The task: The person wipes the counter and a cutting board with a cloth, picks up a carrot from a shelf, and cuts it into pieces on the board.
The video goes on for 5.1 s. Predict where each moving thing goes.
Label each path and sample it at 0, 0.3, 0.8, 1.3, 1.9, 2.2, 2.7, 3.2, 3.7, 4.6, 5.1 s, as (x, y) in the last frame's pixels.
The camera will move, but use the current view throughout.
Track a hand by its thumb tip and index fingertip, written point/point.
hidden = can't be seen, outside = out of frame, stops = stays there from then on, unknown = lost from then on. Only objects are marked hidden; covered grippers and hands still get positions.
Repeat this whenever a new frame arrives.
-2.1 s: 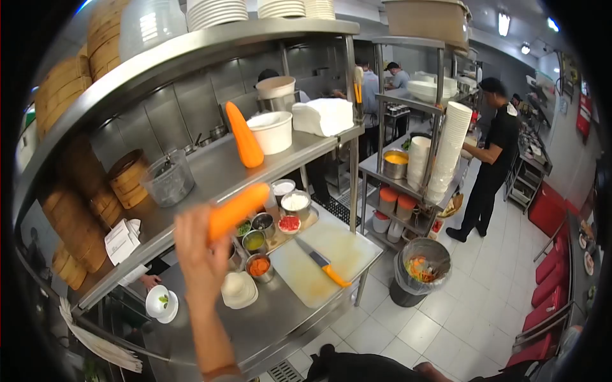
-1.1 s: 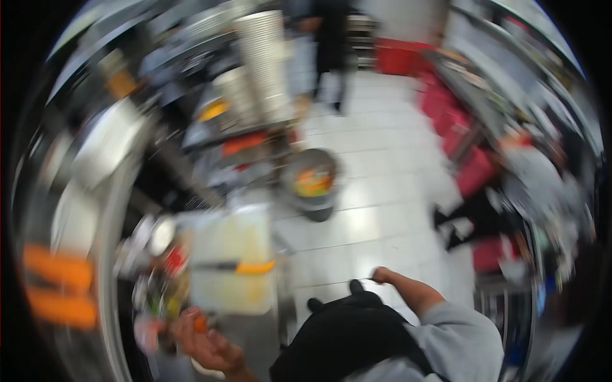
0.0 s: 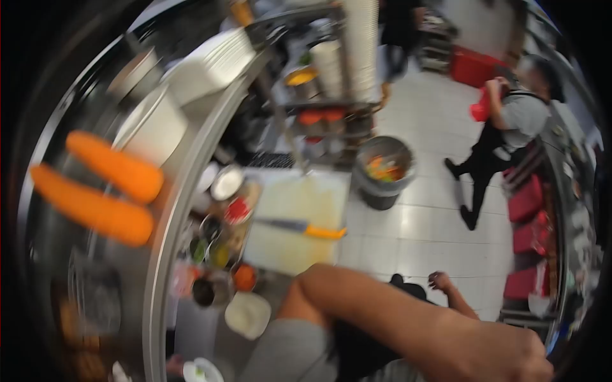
long peeled carrot: (96, 207) (96, 207) (96, 207) (55, 287) (295, 246) stops
chef's knife with orange handle: (301, 227) (301, 227) (295, 227) (299, 226) (334, 206) (340, 217) (339, 223) (339, 230) stops
right hand: (428, 276)/(427, 276) (388, 245)/(385, 242) (324, 238)/(320, 227) (320, 235)/(308, 223) (362, 217)/(360, 209) (366, 224)/(364, 217) (367, 229)/(363, 221) (370, 233)/(366, 226) (373, 232)/(368, 224) (373, 235)/(368, 229) (371, 236)/(369, 230)

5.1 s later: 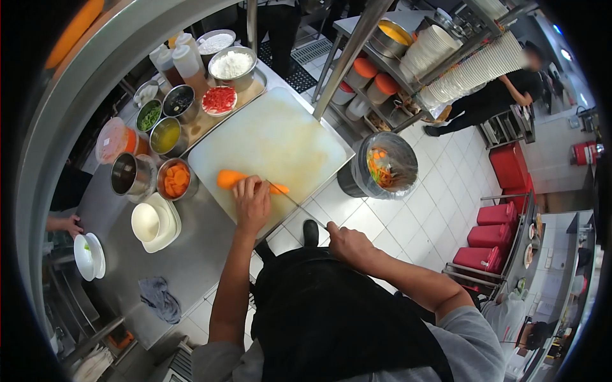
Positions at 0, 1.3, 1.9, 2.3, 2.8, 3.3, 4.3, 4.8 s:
long peeled carrot: (250, 182) (249, 184) (240, 183) (236, 184) (234, 183) (236, 175) stops
chef's knife with orange handle: (306, 212) (305, 214) (270, 190) (267, 190) (267, 185) (331, 192) (317, 196) (320, 203)
narrow carrot end piece: hidden hidden hidden hidden (266, 164) (273, 167) (293, 175) (293, 176)
left hand: (267, 188)/(267, 182) (266, 192)/(267, 182) (261, 189)/(260, 178) (253, 189)/(251, 179) (253, 188)/(251, 179) (277, 172)/(276, 158) (290, 173)/(293, 169) (291, 173)/(292, 168)
right hand: (333, 237)/(335, 230) (331, 244)/(334, 232) (291, 210)/(293, 203) (286, 211)/(287, 203) (285, 201)/(288, 194) (341, 211)/(345, 206) (332, 221)/(335, 212) (337, 232)/(340, 223)

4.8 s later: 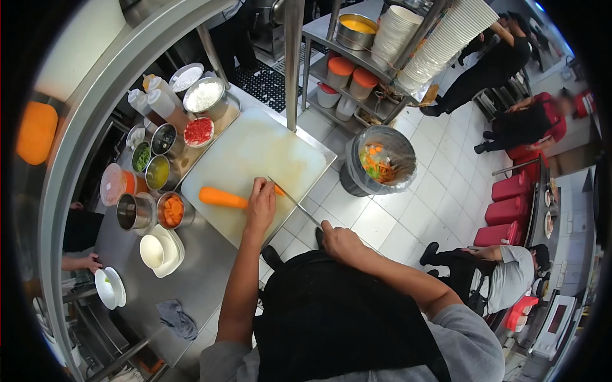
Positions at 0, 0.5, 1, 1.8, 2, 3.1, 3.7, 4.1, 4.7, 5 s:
chef's knife with orange handle: (305, 211) (300, 205) (314, 197) (312, 198) (312, 199) (310, 204) (285, 186) (296, 180) (301, 197) (303, 198)
left hand: (272, 187)/(273, 183) (272, 187)/(273, 183) (273, 182)/(275, 175) (275, 181)/(276, 175) (275, 181)/(276, 174) (278, 195)/(278, 187) (279, 196)/(278, 187) stops
right hand: (326, 237)/(328, 228) (317, 224)/(320, 216) (330, 216)/(334, 207) (330, 217)/(332, 206) (330, 219)/(332, 209) (333, 225)/(334, 215) (302, 201)/(302, 191) (312, 197)/(313, 190) (329, 216)/(317, 197) (332, 218)/(321, 199)

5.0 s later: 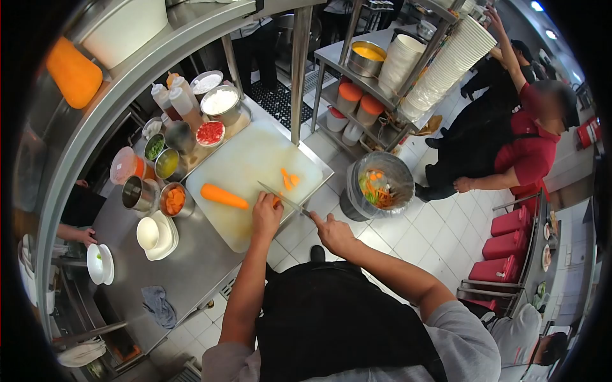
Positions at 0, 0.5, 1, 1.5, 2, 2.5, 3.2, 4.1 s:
narrow carrot end piece: (275, 202) (276, 199) (276, 199) (271, 193) (267, 190) stops
left hand: (278, 201)/(275, 197) (277, 200)/(275, 198) (277, 200)/(275, 197) (271, 195)/(270, 186) (270, 192)/(268, 183) (267, 192)/(264, 188) stops
right hand: (322, 229)/(313, 209) (308, 215)/(305, 203) (308, 218)/(306, 205) (313, 216)/(311, 209) (311, 223)/(308, 208) (316, 233)/(311, 213) (308, 224)/(305, 208) (315, 237)/(310, 215)

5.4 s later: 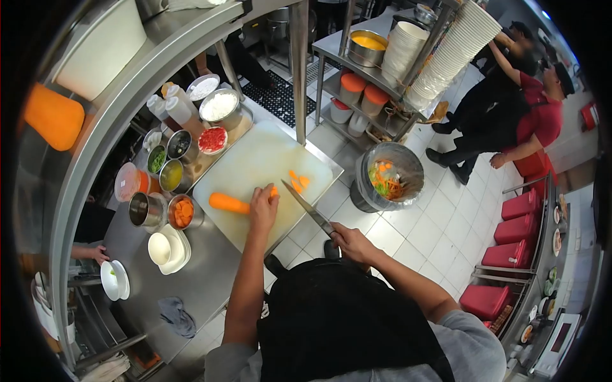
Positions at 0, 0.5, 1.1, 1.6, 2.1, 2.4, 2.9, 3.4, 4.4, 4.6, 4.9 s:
chef's knife with orange handle: (317, 216) (315, 215) (312, 213) (305, 210) (297, 208) (297, 209) (309, 211) (305, 208) (326, 230) (332, 222) (325, 231)
left hand: (276, 195)/(272, 183) (271, 196)/(270, 188) (271, 198)/(270, 191) (270, 198)/(269, 191) (271, 198)/(270, 191) (271, 198)/(270, 192) (270, 198)/(269, 192) (270, 197)/(269, 191) (275, 188)/(274, 171) (270, 187)/(267, 173) (269, 202)/(267, 195)
right hand: (333, 232)/(330, 222) (333, 229)/(322, 207) (331, 225)/(314, 202) (319, 224)/(306, 198) (313, 223)/(301, 197) (316, 228)/(302, 201) (323, 224)/(311, 200) (320, 220)/(305, 196) (347, 239)/(338, 224) (347, 235)/(338, 219) (343, 240)/(331, 223)

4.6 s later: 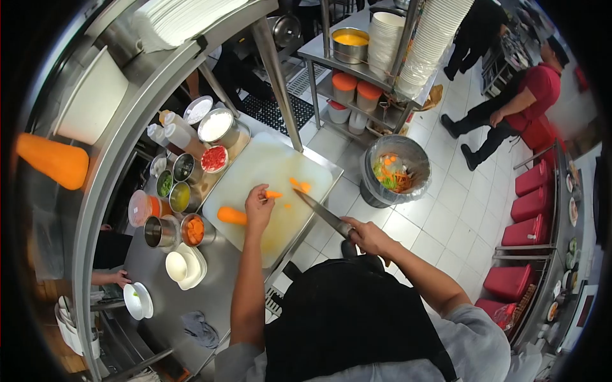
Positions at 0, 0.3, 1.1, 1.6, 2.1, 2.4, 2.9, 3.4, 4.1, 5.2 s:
chef's knife with orange handle: (337, 223) (330, 232) (319, 232) (318, 232) (308, 228) (301, 224) (301, 227) (296, 225) (307, 227) (310, 234)
narrow carrot end piece: (273, 195) (278, 208) (271, 212) stops
left hand: (273, 196)/(269, 184) (274, 211)/(271, 205) (270, 215)/(268, 209) stops
right hand: (353, 233)/(342, 219) (349, 239)/(336, 224) (339, 238)/(324, 221) (337, 239)/(323, 221) (326, 234)/(314, 219) (317, 229)/(304, 214) (316, 233)/(304, 217) (307, 231)/(297, 214) (327, 239)/(315, 219) (329, 242)/(316, 226)

